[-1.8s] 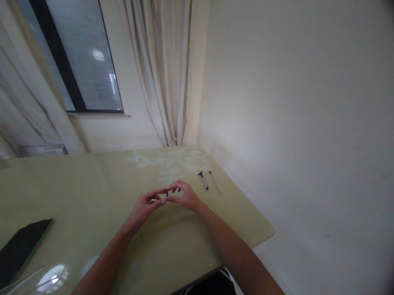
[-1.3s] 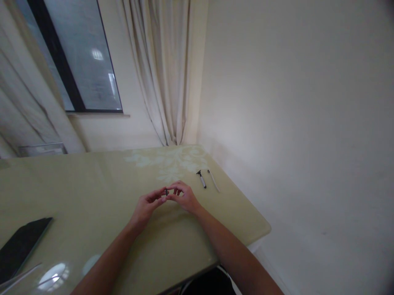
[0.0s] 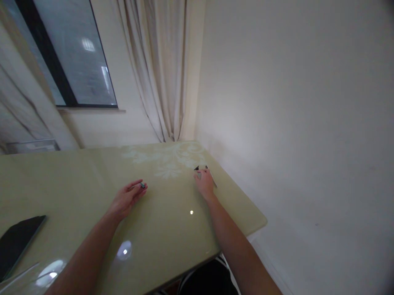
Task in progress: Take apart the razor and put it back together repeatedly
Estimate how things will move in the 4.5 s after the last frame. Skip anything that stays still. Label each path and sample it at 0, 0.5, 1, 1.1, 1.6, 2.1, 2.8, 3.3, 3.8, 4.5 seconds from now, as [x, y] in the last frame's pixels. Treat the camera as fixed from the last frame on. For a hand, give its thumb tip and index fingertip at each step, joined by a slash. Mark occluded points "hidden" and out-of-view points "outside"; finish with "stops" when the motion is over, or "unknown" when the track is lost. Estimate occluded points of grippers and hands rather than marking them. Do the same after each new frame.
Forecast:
black and silver razor handle: [199, 175] [200, 175] [163, 181] [158, 179] [147, 185] [147, 185] [147, 185] [147, 185] [147, 185] [143, 186]
dark green razor cartridge: [143, 186] [137, 186] [141, 187] [140, 188] [137, 186] [129, 187] stops
dark green razor cartridge: [196, 168] [196, 169] [158, 175] [155, 173] [143, 176] [143, 176] [143, 176] [143, 176] [143, 176] [138, 177]
white toothbrush with dark bristles: [212, 178] [212, 178] [212, 178] [212, 178] [212, 178] [204, 173] [162, 179] [159, 180] [158, 180] [162, 181]
left hand: [140, 185]/[143, 181] [143, 188]/[140, 182] [141, 189]/[144, 185] [141, 189]/[144, 185] [140, 188]/[140, 185] [132, 188]/[132, 186] [148, 195]/[150, 192] [132, 188]/[130, 183] [129, 189]/[126, 185] [145, 190]/[141, 200]
right hand: [195, 174]/[195, 171] [202, 177]/[199, 173] [167, 184]/[162, 181] [161, 184]/[157, 180] [168, 178]/[170, 174] [201, 175]/[200, 174] [160, 187]/[159, 182] [153, 193]/[153, 191] [153, 190]/[154, 189] [165, 187]/[172, 194]

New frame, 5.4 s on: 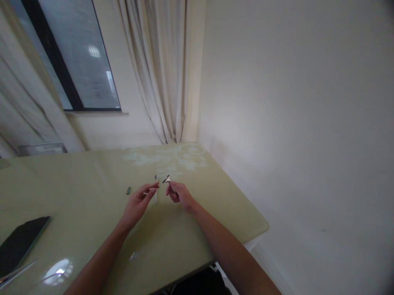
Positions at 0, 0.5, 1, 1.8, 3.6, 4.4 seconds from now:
black and silver razor handle: [172, 187] [166, 198] [166, 200] [186, 178] [183, 182] [174, 192]
dark green razor cartridge: [129, 191] [129, 191] [129, 191] [129, 191] hidden [167, 197]
dark green razor cartridge: [166, 179] [159, 193] [159, 194] [163, 187] [191, 176] [191, 176]
left hand: [157, 190]/[159, 185] [160, 198]/[163, 187] [161, 199]/[163, 187] [165, 191]/[166, 182] unknown
right hand: [171, 182]/[168, 194] [166, 193]/[168, 206] [165, 193]/[169, 205] [181, 172]/[177, 181] [184, 176]/[181, 185] [169, 195]/[167, 199]

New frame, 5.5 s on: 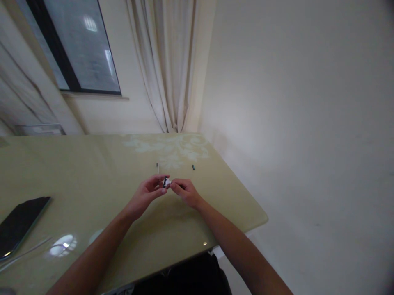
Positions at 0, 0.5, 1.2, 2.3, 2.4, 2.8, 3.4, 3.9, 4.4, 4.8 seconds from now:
dark green razor cartridge: [164, 183] [164, 183] [165, 185] [169, 189] [170, 189] [163, 180] [163, 182] [164, 183] stops

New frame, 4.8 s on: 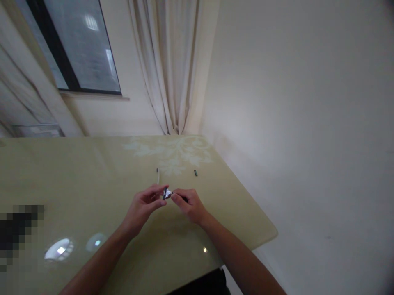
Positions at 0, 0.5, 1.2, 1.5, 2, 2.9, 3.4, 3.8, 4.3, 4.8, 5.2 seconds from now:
black and silver razor handle: [177, 195] [177, 197] [178, 196] [179, 191] [204, 171] [204, 174] [204, 174] [204, 174] [204, 174] stops
dark green razor cartridge: [164, 194] [165, 196] [166, 194] [168, 187] [198, 166] [201, 166] stops
white toothbrush with dark bristles: [159, 179] [159, 179] [159, 179] [159, 179] [159, 179] [174, 178] [209, 161] [216, 171] stops
left hand: [167, 201]/[167, 188] [169, 202]/[169, 190] [167, 200]/[167, 187] [162, 193]/[163, 183] [159, 193]/[152, 201] [166, 197]/[162, 205] [169, 199]/[165, 205] [168, 199]/[163, 207] [167, 199]/[161, 207] [166, 198]/[161, 207] [169, 201]/[164, 209]
right hand: [172, 197]/[168, 203] [171, 198]/[169, 205] [171, 196]/[172, 204] [174, 193]/[176, 190] [201, 169]/[201, 170] [173, 182]/[175, 187] [205, 164]/[201, 169] [215, 171]/[215, 173] [203, 174]/[204, 177] [207, 175]/[206, 177] [190, 180]/[191, 178]

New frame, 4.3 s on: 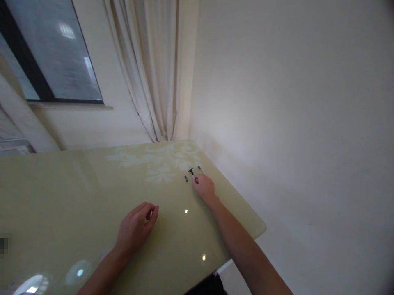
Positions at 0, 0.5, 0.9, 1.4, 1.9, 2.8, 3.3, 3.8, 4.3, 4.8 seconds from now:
black and silver razor handle: [194, 178] [196, 176] [196, 176] [196, 176] [196, 176] [194, 176] [190, 178] [146, 189] [135, 191] [134, 192]
dark green razor cartridge: [190, 170] [192, 170] [191, 169] [191, 169] [191, 169] [190, 169] [184, 171] [141, 180] [132, 181] [131, 181]
dark green razor cartridge: [186, 179] [186, 179] [186, 179] [186, 179] [186, 179] [183, 177] [115, 195] stops
left hand: [157, 208]/[152, 218] [156, 208]/[151, 218] [159, 210]/[154, 220] [159, 214]/[165, 213] [154, 209]/[155, 210] [184, 181]/[182, 177] [118, 196]/[116, 192] [114, 198]/[112, 195] [114, 199]/[114, 194] [114, 194]/[113, 190]
right hand: [193, 179]/[195, 182] [198, 179]/[197, 181] [181, 186]/[182, 184] [161, 210]/[162, 207] [170, 191]/[168, 191] [193, 181]/[191, 177] [192, 183]/[187, 180] [147, 195]/[142, 191] [131, 197]/[132, 188] [207, 177]/[204, 174]

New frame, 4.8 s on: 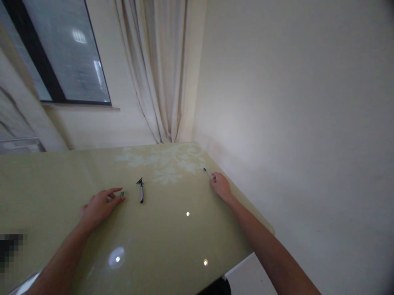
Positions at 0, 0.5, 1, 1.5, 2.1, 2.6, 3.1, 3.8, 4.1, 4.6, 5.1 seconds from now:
black and silver razor handle: [142, 192] [142, 192] [142, 192] [142, 192] [142, 191] [137, 190] [178, 187] [171, 200] [172, 200] [171, 201] [180, 191]
dark green razor cartridge: [139, 181] [139, 181] [139, 181] [139, 181] [140, 182] [136, 178] [176, 173] [159, 201] [161, 201] [160, 200] [160, 197]
white toothbrush with dark bristles: [211, 177] [159, 186] [157, 187] [164, 180] stops
left hand: [123, 193]/[121, 190] [147, 197]/[137, 210] [147, 197]/[141, 208] [147, 197]/[137, 213] [145, 193]/[136, 205] [139, 193]/[135, 202] [164, 202]/[164, 206] [163, 208]/[164, 192] [164, 210]/[167, 196] [164, 208]/[165, 196] [163, 200]/[163, 189]
right hand: [213, 179]/[209, 176] [159, 190]/[156, 185] [150, 201]/[154, 183] [173, 195]/[173, 191] [170, 199]/[170, 200] [174, 187]/[173, 191] [174, 186]/[172, 193] [168, 199]/[172, 208] [168, 201]/[172, 213] [167, 202]/[171, 211] [178, 183]/[176, 197]

